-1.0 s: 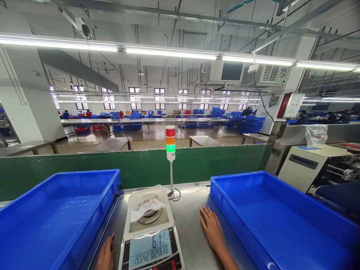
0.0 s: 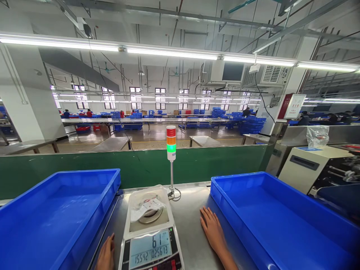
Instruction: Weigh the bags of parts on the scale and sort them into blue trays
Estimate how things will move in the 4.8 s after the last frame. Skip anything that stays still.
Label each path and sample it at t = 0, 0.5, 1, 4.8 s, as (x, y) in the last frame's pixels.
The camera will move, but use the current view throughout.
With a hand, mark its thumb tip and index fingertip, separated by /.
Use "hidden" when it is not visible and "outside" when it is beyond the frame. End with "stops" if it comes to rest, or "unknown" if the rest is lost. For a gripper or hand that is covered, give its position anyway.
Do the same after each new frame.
left hand: (112, 249)/(113, 237) (113, 249)/(113, 237) (113, 249)/(114, 238) (114, 257)/(118, 237)

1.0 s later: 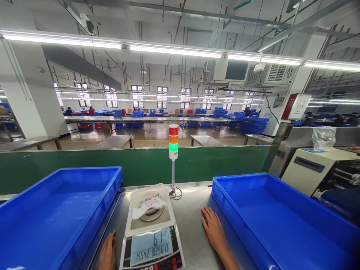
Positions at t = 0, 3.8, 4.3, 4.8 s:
left hand: (114, 245)/(115, 234) (116, 253)/(119, 234) (116, 251)/(120, 234) (116, 250)/(120, 235)

